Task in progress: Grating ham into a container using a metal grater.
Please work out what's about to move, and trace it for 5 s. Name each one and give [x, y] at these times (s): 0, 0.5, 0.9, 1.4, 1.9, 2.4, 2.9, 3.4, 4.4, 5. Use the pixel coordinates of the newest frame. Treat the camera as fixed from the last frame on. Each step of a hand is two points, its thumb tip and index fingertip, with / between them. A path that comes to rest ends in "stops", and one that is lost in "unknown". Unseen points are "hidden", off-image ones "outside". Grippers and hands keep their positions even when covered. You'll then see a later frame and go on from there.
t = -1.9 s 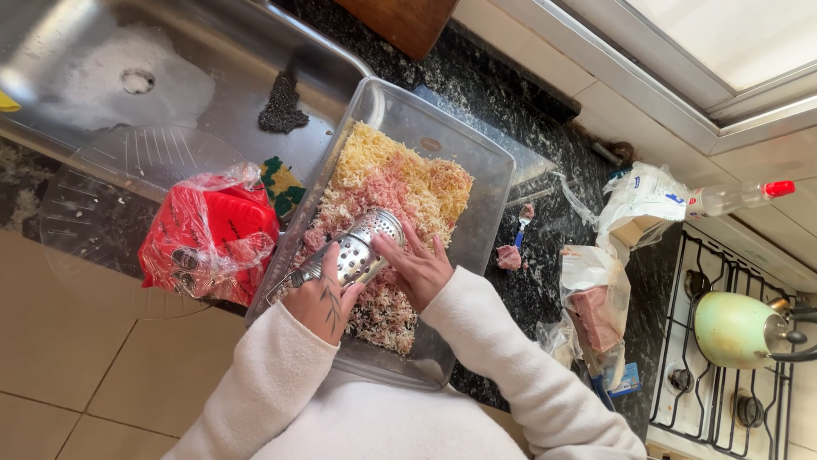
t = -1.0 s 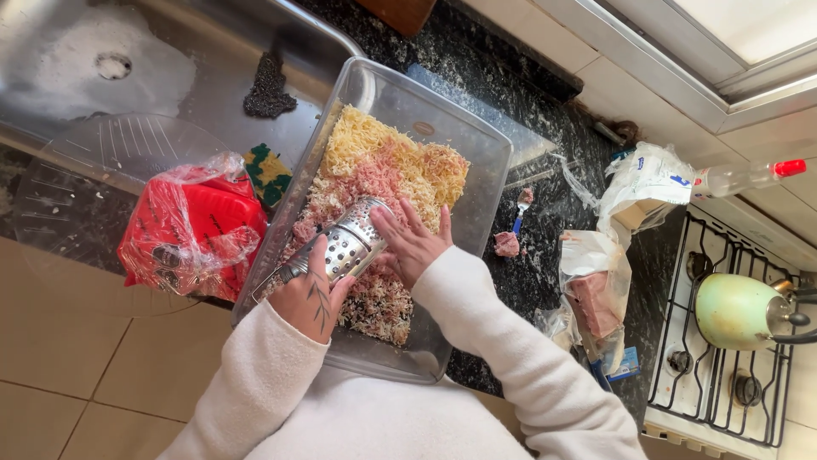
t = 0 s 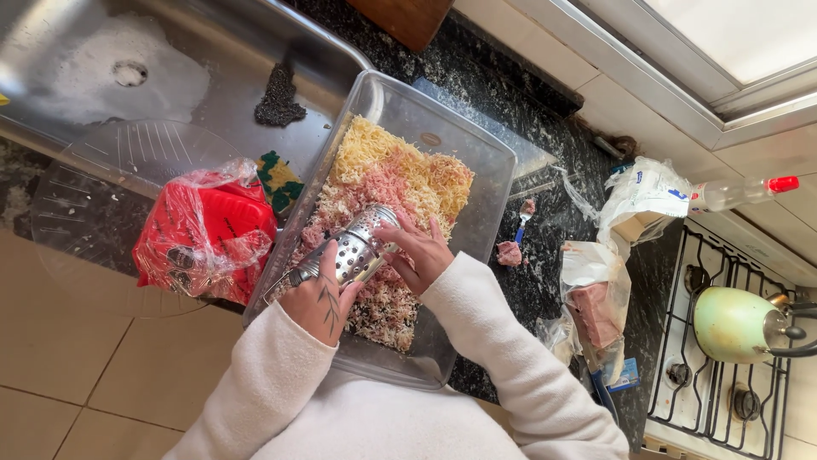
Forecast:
right hand: [389, 256]/[376, 236] [381, 259]/[373, 233] [382, 263]/[368, 238] [375, 271]/[369, 231] [384, 260]/[375, 226] [394, 241]/[386, 222] [384, 267]/[392, 224] [387, 274]/[390, 233] [389, 275]/[387, 237] [388, 258]/[381, 236]

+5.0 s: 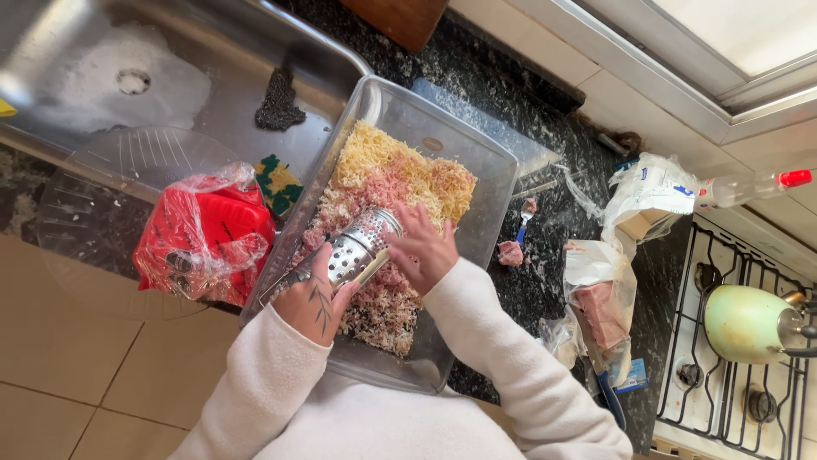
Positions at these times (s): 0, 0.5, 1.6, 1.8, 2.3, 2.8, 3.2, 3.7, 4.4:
right hand: [387, 260]/[381, 238] [405, 269]/[373, 221] [405, 264]/[376, 228] [407, 261]/[377, 224] [403, 236]/[383, 202] [388, 254]/[368, 221] [410, 270]/[373, 230] [402, 275]/[369, 232] [431, 254]/[399, 212]

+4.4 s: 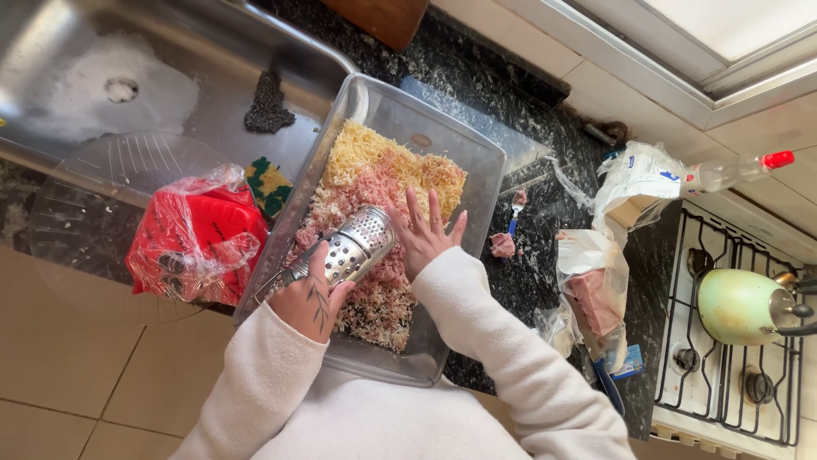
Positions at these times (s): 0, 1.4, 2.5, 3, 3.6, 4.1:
metal grater: [343, 250] [345, 247] [337, 256] [328, 258] [333, 255] [340, 257]
ragged pink ham chunk: [502, 244] [502, 244] [504, 222] [369, 241] [394, 231] [495, 235]
right hand: [423, 252]/[390, 211] [445, 217]/[442, 187] [495, 224]/[505, 214] [373, 243]/[376, 226] [390, 240]/[387, 224] [491, 231]/[502, 227]

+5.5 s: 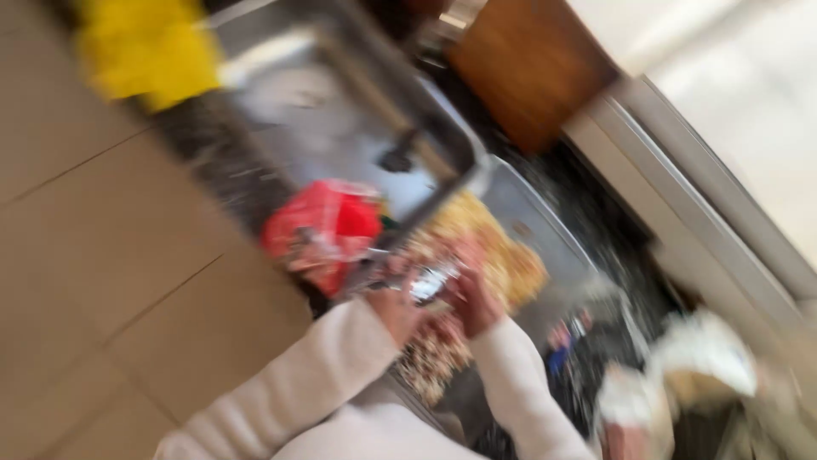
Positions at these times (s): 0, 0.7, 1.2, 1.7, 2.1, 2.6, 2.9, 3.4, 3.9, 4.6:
metal grater: [421, 281] [424, 295] [426, 298] [424, 291] stops
small ham scrap: hidden hidden hidden [458, 266] [444, 276] [452, 271] [460, 270] [444, 279] [449, 271] [450, 281]
left hand: [429, 286]/[407, 243] [436, 323]/[417, 278] [433, 328]/[413, 281] [424, 323]/[411, 278] [424, 323]/[409, 278] [426, 323]/[414, 276] [423, 323]/[406, 280] [422, 314]/[403, 271] [420, 312]/[403, 274] [422, 316]/[405, 280]
right hand: [481, 268]/[459, 267] [462, 295]/[449, 273] [460, 285]/[455, 273] [462, 274]/[456, 259] [446, 293]/[438, 274] [452, 273]/[448, 261] [459, 271]/[457, 259] [443, 290]/[436, 279] [450, 274]/[445, 262] [453, 289]/[446, 276]

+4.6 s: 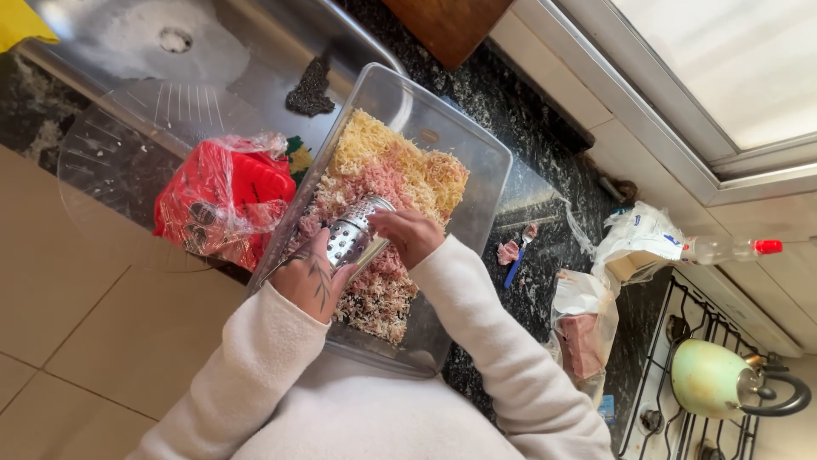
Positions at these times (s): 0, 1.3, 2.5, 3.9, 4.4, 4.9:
right hand: [381, 231]/[370, 219] [393, 226]/[382, 217] [402, 230]/[379, 216] [498, 247]/[503, 239] [513, 248]/[512, 234] [437, 200]/[430, 193]

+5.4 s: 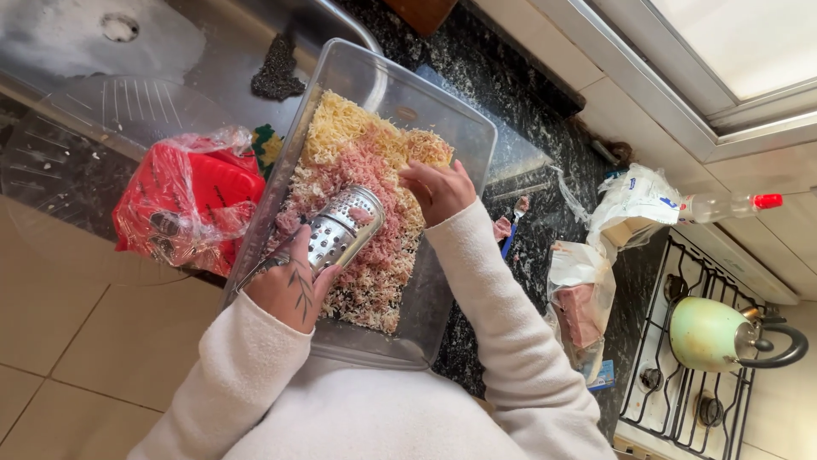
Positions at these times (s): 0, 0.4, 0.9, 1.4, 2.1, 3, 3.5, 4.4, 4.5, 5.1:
right hand: [408, 181]/[403, 169] [370, 250]/[354, 208] [364, 254]/[353, 211] [370, 241]/[358, 202] [365, 257]/[345, 219] [375, 229]/[363, 197] [380, 230]/[363, 219] [364, 226]/[359, 217] stops

